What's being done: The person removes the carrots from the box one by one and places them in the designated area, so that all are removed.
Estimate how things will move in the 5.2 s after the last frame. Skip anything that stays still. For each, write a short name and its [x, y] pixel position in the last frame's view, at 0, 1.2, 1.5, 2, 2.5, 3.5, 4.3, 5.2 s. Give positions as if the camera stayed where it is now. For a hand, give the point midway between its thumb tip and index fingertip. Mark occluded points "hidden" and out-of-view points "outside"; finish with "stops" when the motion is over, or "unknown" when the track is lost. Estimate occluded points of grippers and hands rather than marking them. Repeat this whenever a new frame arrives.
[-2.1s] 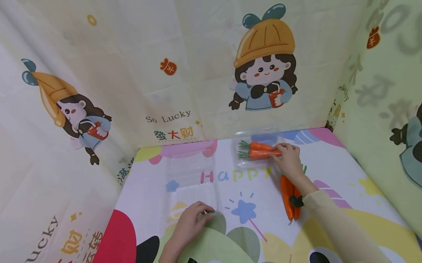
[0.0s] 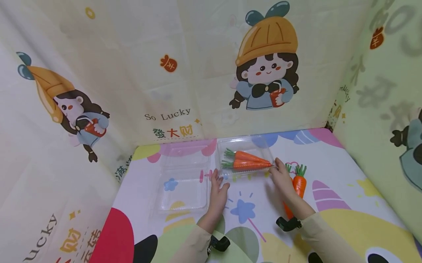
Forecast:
clear plastic clamshell carrot box: [245, 156] [244, 168] [246, 172] [248, 177] stops
orange toy carrot with green top: [244, 166] [243, 177] [244, 182] [247, 187] [247, 186] [246, 187] [247, 191] [247, 191]
orange toy carrot with green top: [247, 157] [245, 169] [246, 173] [249, 177] stops
left hand: [222, 177] [216, 191] [216, 195] [218, 201] [220, 202] [219, 204] [216, 202] [219, 204]
right hand: [275, 164] [276, 177] [278, 183] [282, 188] stops

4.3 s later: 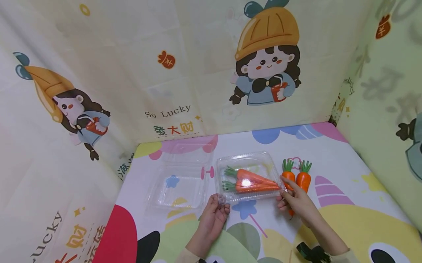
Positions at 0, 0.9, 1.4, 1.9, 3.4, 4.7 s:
left hand: [217, 199] [220, 201] [222, 203] [222, 204] [222, 208] [216, 190]

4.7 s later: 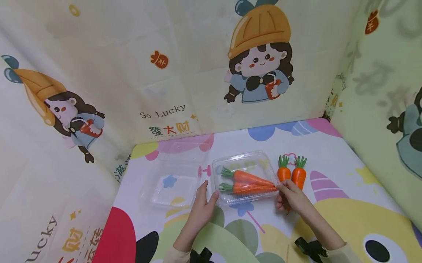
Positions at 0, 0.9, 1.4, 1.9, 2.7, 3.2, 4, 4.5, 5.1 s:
clear plastic clamshell carrot box: [244, 177] [243, 176] [242, 175] [241, 171] stops
left hand: [213, 188] [209, 181] [205, 164] [201, 152] [209, 155] [213, 160] [212, 173] [211, 179] [212, 181]
right hand: [280, 190] [279, 186] [280, 186] [279, 189] [278, 194] [278, 192] [259, 191] [250, 192] [241, 193]

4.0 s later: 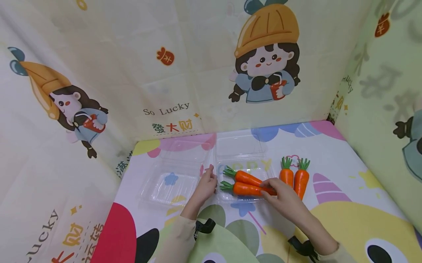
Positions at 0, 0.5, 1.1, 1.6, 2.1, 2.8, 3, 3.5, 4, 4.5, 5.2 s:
orange toy carrot with green top: [247, 190] [247, 190] [247, 190] [247, 191] [247, 191] [246, 184] [245, 183] [246, 171] [247, 173] [250, 179] [261, 178]
left hand: [215, 173] [214, 178] stops
right hand: [262, 192] [252, 192] [244, 193] [241, 193] [241, 193] [239, 190] [237, 185] [238, 167] [248, 159] [252, 166] [265, 164]

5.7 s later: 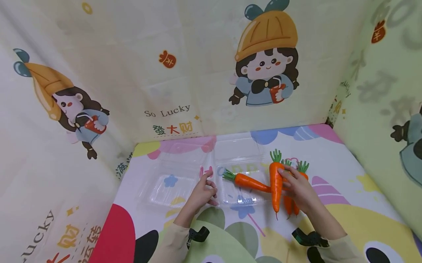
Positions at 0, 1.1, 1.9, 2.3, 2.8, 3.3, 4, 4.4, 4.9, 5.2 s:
orange toy carrot with green top: [276, 181] [313, 190] stops
right hand: [282, 169] [322, 180] [323, 179] [321, 175] [304, 176] [280, 176] [254, 189] [248, 189] [242, 187] [241, 186]

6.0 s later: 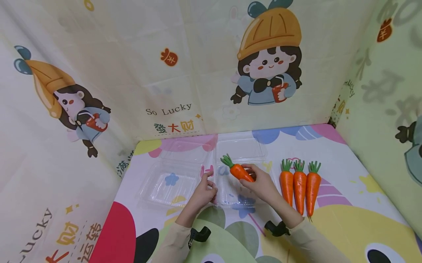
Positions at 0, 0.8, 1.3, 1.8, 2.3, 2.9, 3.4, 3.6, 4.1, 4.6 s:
orange toy carrot with green top: [243, 175] [252, 173] [253, 177] [256, 178] [269, 180] [296, 187] [324, 190] [326, 192] stops
right hand: [241, 175] [252, 166] [255, 170] [258, 171] [272, 172] [301, 179] [331, 183] [333, 184] stops

